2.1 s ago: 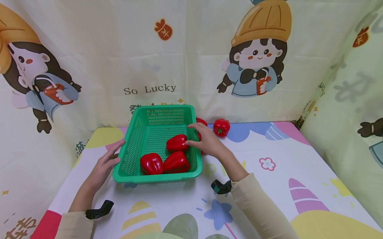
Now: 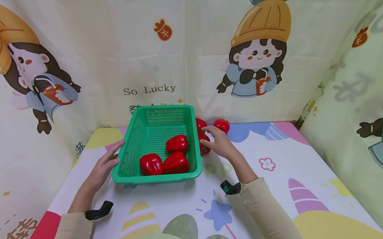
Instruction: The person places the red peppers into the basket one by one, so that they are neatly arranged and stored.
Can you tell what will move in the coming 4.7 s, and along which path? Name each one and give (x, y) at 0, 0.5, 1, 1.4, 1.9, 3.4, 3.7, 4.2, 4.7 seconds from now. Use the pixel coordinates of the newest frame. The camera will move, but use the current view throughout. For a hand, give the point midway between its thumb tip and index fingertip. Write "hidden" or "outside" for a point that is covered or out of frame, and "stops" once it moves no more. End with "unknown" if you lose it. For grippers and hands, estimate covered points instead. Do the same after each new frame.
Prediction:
right hand: (200, 137) (202, 138) (202, 138) (202, 138) (202, 139) (204, 138) (205, 137) (208, 136) (209, 135)

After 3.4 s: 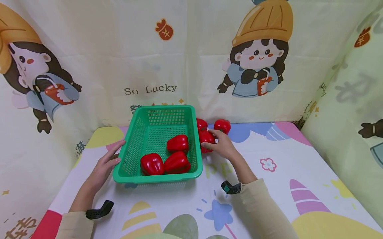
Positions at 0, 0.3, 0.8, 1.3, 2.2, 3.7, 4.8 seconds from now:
red bell pepper: (206, 141) (208, 141) (209, 139) (209, 138) (211, 135) (207, 130) (203, 128)
right hand: (205, 138) (206, 137) (209, 136) (210, 135) (211, 132) (208, 126) (204, 125)

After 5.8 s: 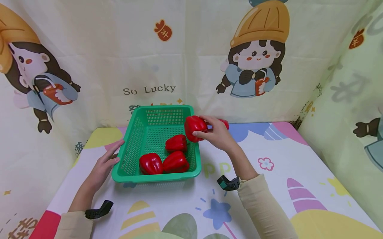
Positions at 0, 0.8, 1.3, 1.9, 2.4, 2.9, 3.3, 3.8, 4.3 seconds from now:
red bell pepper: (196, 128) (191, 128) (187, 128) (182, 128) (180, 128) (176, 128) (175, 128) (174, 129) (171, 129)
right hand: (195, 125) (190, 124) (187, 124) (183, 125) (180, 125) (176, 125) (174, 125) (172, 126) (170, 126)

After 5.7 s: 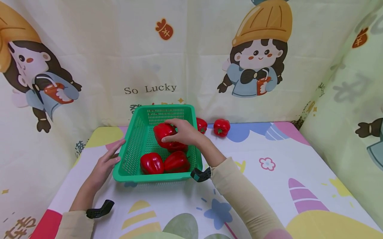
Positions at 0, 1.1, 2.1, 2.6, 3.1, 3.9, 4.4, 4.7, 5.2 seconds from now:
right hand: (162, 131) (159, 139) (169, 133) (175, 133) (180, 134) (187, 132) (192, 130) (195, 129) (201, 128)

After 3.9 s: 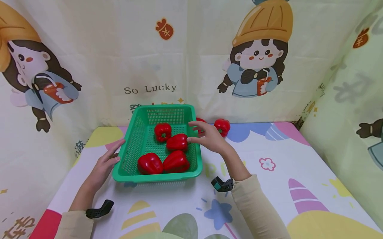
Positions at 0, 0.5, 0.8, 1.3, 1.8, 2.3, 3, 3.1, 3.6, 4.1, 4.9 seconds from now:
right hand: (187, 132) (192, 130) (195, 129) (201, 129) (206, 128) (211, 128) (216, 128) (217, 128) (220, 127) (223, 127) (226, 127)

